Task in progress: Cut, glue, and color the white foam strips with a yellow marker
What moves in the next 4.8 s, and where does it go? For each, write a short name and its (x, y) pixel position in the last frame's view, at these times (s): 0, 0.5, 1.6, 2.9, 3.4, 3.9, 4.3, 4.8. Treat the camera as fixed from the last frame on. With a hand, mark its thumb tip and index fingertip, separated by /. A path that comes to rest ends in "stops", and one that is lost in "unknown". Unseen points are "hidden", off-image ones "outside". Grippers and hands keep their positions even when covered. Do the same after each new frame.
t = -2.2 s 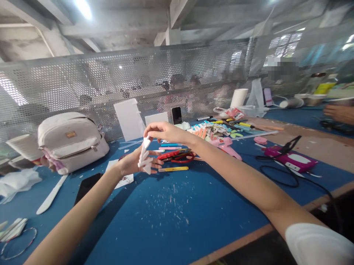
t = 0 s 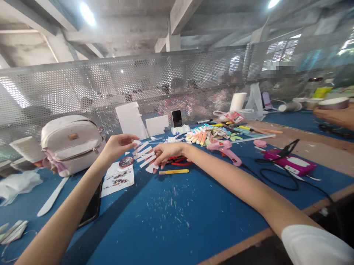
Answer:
white foam fishbone cutout: (145, 157) (150, 161) (154, 180) (154, 185) stops
left hand: (138, 142)/(137, 140) (143, 147)/(142, 146) (150, 162)/(150, 161) (146, 173)/(145, 172) (148, 173)/(146, 170) (150, 196)/(156, 185) (161, 201)/(165, 180) (158, 196)/(168, 185)
right hand: (150, 164)/(146, 166) (158, 169)/(152, 168) unknown

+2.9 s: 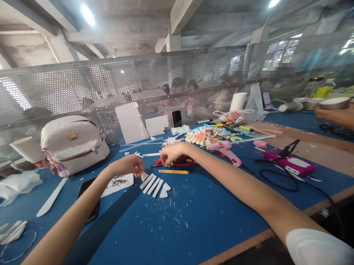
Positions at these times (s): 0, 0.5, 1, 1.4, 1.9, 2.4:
left hand: (145, 174)/(144, 172) (148, 173)/(145, 170) (149, 197)/(155, 186) (160, 202)/(164, 180) (157, 197)/(168, 185) (150, 199)/(164, 185)

